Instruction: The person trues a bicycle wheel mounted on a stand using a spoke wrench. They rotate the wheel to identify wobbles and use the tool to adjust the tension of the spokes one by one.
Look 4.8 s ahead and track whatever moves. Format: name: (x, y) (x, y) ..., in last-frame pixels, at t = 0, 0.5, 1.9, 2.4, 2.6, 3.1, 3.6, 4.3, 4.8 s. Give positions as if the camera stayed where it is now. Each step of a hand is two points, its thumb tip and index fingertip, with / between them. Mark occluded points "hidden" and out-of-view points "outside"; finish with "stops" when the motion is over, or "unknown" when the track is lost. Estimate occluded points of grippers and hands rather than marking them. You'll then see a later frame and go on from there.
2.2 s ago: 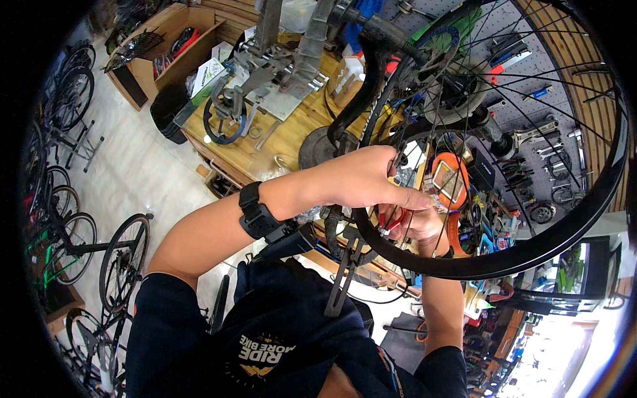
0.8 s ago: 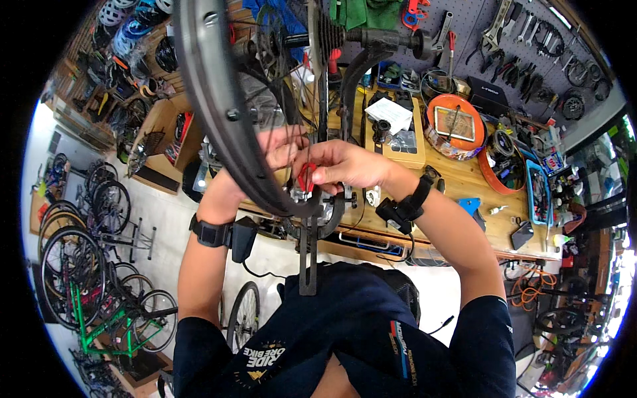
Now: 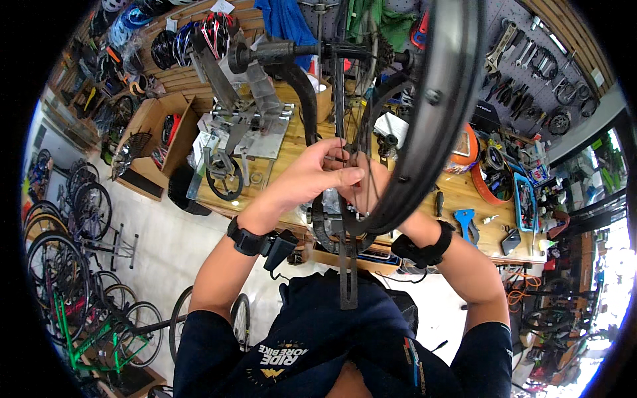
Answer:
black bicycle wheel: (403, 90) (412, 85) (427, 105) (419, 91) (418, 90) (416, 84) (417, 74) (416, 65) (410, 72)
red spoke wrench: (353, 194) (360, 198) (348, 183) (374, 193) (365, 195) (363, 192) (359, 192) (356, 195) (356, 190)
left hand: (359, 173)/(350, 146) (367, 180)/(357, 145) (364, 163)/(354, 142) (364, 174)/(354, 152) (365, 175)/(353, 150) (366, 170)/(356, 150) (364, 158)/(359, 146) (367, 162)/(358, 147) (364, 156)/(349, 157)
right hand: (341, 189)/(343, 174) (356, 196)/(364, 193) (357, 169)/(354, 167) (378, 188)/(374, 180) (371, 190)/(365, 184) (362, 189)/(363, 186) (355, 197)/(357, 185) (363, 200)/(348, 200) (343, 201)/(344, 184)

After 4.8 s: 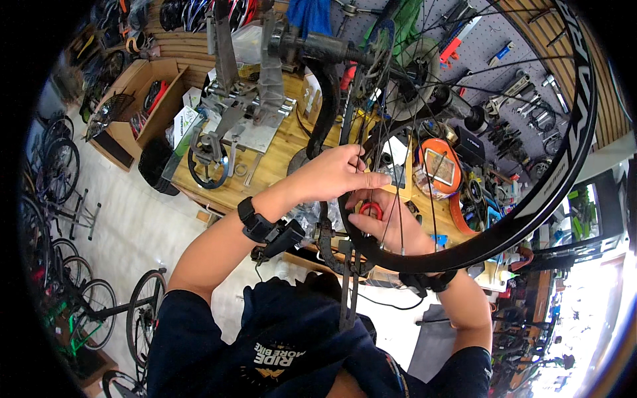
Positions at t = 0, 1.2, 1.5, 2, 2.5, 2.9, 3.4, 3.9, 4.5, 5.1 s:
black bicycle wheel: (448, 111) (449, 118) (453, 117) (449, 115) (449, 114) (449, 108) (449, 114) (451, 119) (505, 187) (451, 161)
red spoke wrench: (370, 212) (380, 217) (371, 209) (373, 216) (372, 218) (386, 220) (373, 202) (434, 206) (432, 264) (428, 277)
left hand: (385, 181)/(363, 174) (376, 178)/(372, 154) (379, 163)/(372, 156) (388, 181)/(381, 166) (388, 199)/(371, 152) (400, 197)/(383, 157) (384, 195)/(371, 155) (378, 191)/(369, 182) (480, 244)/(492, 109) (419, 301)/(375, 202)
right hand: (356, 221)/(357, 203) (379, 224)/(368, 207) (370, 218)/(358, 202) (389, 223)/(359, 214) (381, 225)/(359, 215) (391, 224)/(375, 219) (358, 211)/(365, 202) (428, 204)/(429, 203) (435, 262)/(436, 268) (429, 275)/(432, 279)

